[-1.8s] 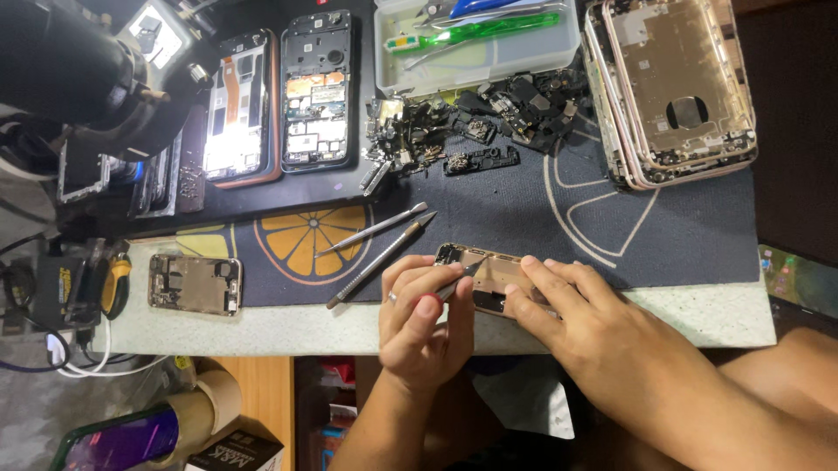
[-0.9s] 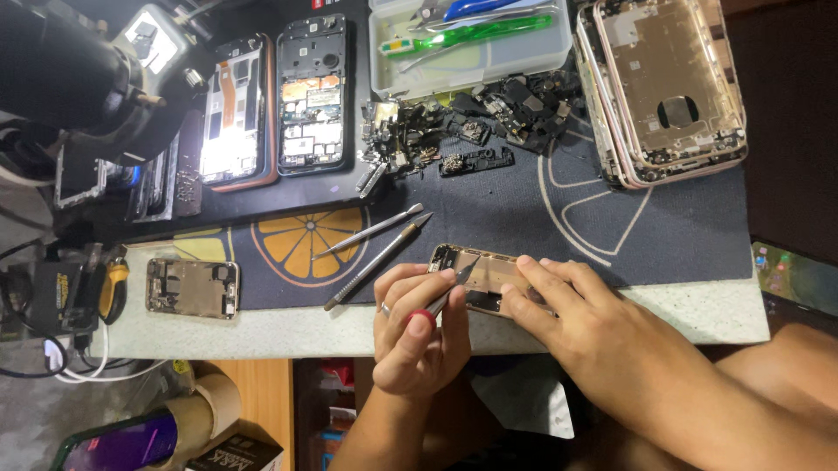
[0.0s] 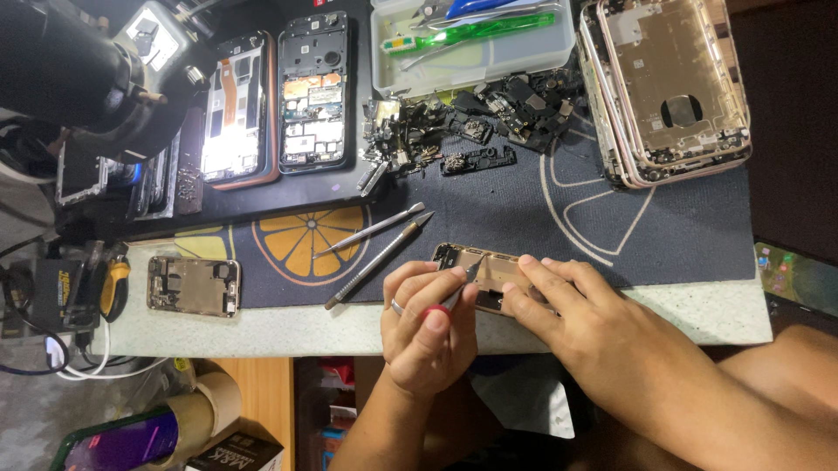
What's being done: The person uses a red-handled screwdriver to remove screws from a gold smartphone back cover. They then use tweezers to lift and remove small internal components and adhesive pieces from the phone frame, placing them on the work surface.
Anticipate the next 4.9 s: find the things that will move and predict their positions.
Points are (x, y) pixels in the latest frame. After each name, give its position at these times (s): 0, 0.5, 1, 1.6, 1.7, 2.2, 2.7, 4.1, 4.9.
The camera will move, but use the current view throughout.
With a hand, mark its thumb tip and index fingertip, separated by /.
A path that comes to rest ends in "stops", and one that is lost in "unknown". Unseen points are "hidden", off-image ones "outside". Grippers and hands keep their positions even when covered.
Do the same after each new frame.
red-capped precision screwdriver: (454, 294) (464, 307) (451, 295) (465, 299) (465, 299) (468, 301) (466, 301) (437, 300) (408, 295)
left hand: (474, 288)/(439, 305) (466, 302)/(455, 317) (469, 292)/(430, 319) (479, 297)/(452, 327) (480, 295)/(453, 325) (481, 299)/(457, 325) (480, 294)/(460, 319) (446, 295)/(395, 324) (403, 302)/(333, 308)
right hand: (555, 328)/(509, 283) (560, 326)/(511, 273) (561, 327)/(510, 279) (558, 327)/(513, 282) (557, 326)/(511, 281) (557, 325)/(513, 281) (559, 324)/(510, 279) (556, 330)/(513, 286) (497, 275)/(498, 256)

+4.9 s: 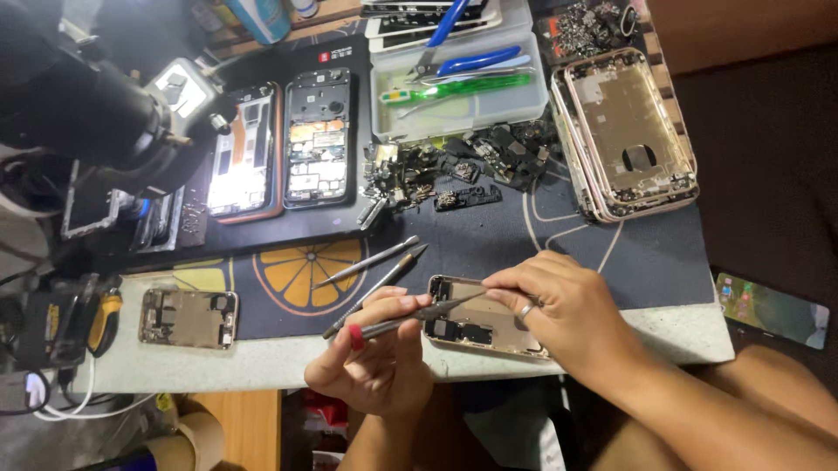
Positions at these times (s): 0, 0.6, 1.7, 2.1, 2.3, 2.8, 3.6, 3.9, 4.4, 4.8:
red-capped precision screwdriver: (412, 317) (269, 132) (285, 152) (292, 153) (298, 152) (301, 154) (300, 147) (300, 147) (278, 140) (315, 295)
gold smartphone back cover: (492, 321) (492, 321) (492, 321) (492, 321) (492, 321) (492, 321) (492, 321) (492, 321) (499, 305) (480, 306)
left hand: (407, 324)/(344, 329) (298, 126)/(207, 149) (307, 157)/(216, 159) (315, 157)/(228, 154) (319, 159)/(236, 154) (321, 158)/(241, 155) (321, 151)/(248, 149) (319, 151)/(243, 148) (295, 144)/(204, 147) (310, 323)/(248, 318)
right hand: (491, 300)/(491, 282) (472, 168)/(463, 154) (459, 181)/(449, 166) (465, 181)/(458, 163) (470, 179)/(461, 161) (477, 179)/(469, 165) (438, 192)/(421, 175) (428, 205)/(438, 194) (517, 344)/(501, 283) (507, 342)/(495, 297)

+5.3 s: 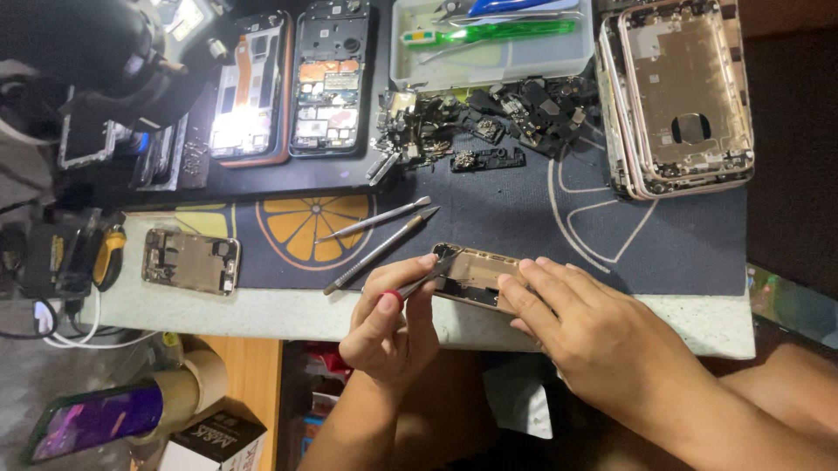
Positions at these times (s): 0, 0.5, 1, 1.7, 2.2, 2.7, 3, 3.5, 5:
red-capped precision screwdriver: (418, 283) (409, 283) (388, 289) (443, 311) (446, 315) (451, 310) (454, 302) (455, 311) (458, 299)
gold smartphone back cover: (495, 281) (493, 291) (489, 297) (472, 285) (474, 285) (476, 285) (480, 283) (479, 290) (486, 288)
left hand: (427, 280)/(383, 296) (415, 284)/(368, 300) (393, 297)/(334, 313) (456, 307)/(430, 328) (463, 305)/(438, 325) (464, 304)/(438, 324) (458, 303)/(443, 323) (447, 311)/(443, 323) (462, 296)/(440, 314)
right hand: (517, 326)/(509, 276) (517, 333)/(506, 275) (520, 336)/(506, 287) (508, 335)/(504, 290) (510, 333)/(503, 291) (510, 335)/(502, 290) (517, 332)/(505, 289) (522, 332)/(508, 295) (520, 329)/(511, 292)

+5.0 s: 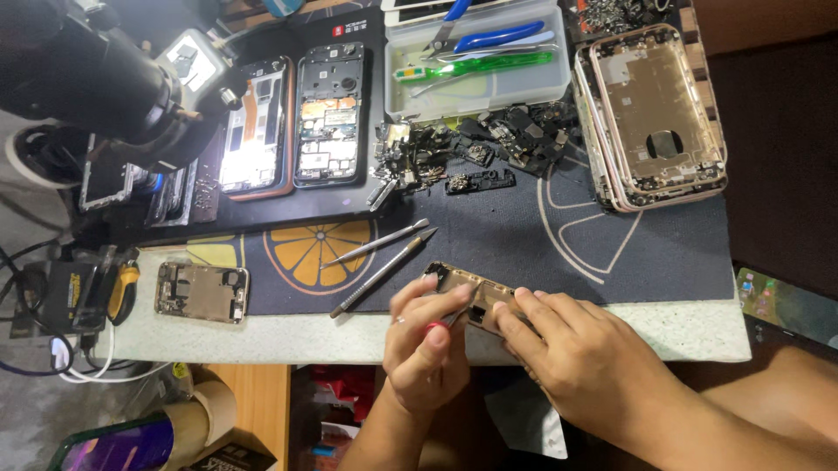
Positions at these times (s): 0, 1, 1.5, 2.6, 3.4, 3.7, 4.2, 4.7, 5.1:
red-capped precision screwdriver: (454, 314) (442, 319) (442, 317) (454, 324) (453, 320) (455, 318) (444, 322) (414, 300) (407, 300)
left hand: (460, 312)/(435, 327) (451, 311)/(417, 332) (453, 309)/(421, 336) (467, 321)/(446, 349) (468, 318)/(443, 346) (465, 318)/(441, 341) (454, 321)/(423, 351) (402, 309)/(350, 311) (393, 308)/(342, 310)
right hand: (518, 343)/(508, 307) (511, 348)/(502, 307) (508, 350)/(500, 309) (516, 348)/(501, 307) (511, 347)/(498, 307) (510, 348)/(499, 306) (506, 348)/(496, 304) (498, 324)/(507, 279) (501, 298)/(500, 283)

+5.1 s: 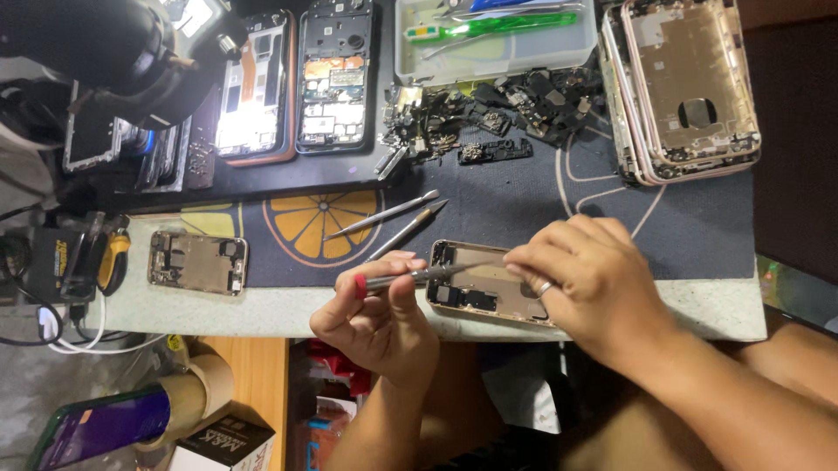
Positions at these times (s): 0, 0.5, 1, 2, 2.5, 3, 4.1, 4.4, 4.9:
red-capped precision screwdriver: (422, 275) (426, 287) (447, 287) (466, 295) (465, 293) (463, 294) (461, 288) (465, 287) (467, 282)
left hand: (407, 283)/(354, 284) (428, 294)/(383, 311) (453, 296)/(421, 309) (478, 294)/(460, 312) (475, 292)/(460, 305) (467, 288)/(457, 299) (472, 286)/(445, 299) (474, 287)/(451, 303) (478, 288)/(453, 303)
right hand: (518, 275)/(517, 260) (530, 337)/(516, 262) (543, 328)/(525, 268) (544, 330)/(524, 268) (545, 326)/(524, 267) stops

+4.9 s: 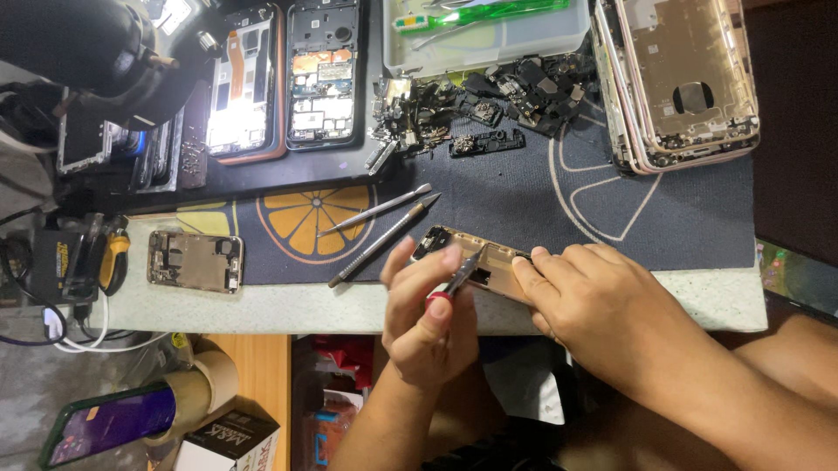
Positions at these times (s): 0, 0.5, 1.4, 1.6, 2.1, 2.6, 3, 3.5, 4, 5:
red-capped precision screwdriver: (457, 279) (454, 275) (457, 273) (453, 270) (420, 252) (433, 250) (425, 243) (415, 248) (414, 252) (440, 294)
left hand: (469, 285)/(440, 301) (473, 278)/(436, 298) (462, 275)/(439, 290) (454, 273)/(430, 288) (421, 257)/(364, 263) (418, 256)/(368, 245) (407, 248)/(358, 235) (402, 257)/(350, 248) (404, 256)/(352, 244) (440, 300)/(390, 319)
right hand: (541, 315)/(521, 263) (541, 316)/(521, 262) (539, 310)/(522, 259) (539, 308)/(523, 262) (536, 317)/(522, 257) (500, 314)/(522, 253) (491, 297)/(532, 233) (509, 245)/(512, 236) (466, 141)/(469, 130) (530, 333)/(530, 286)

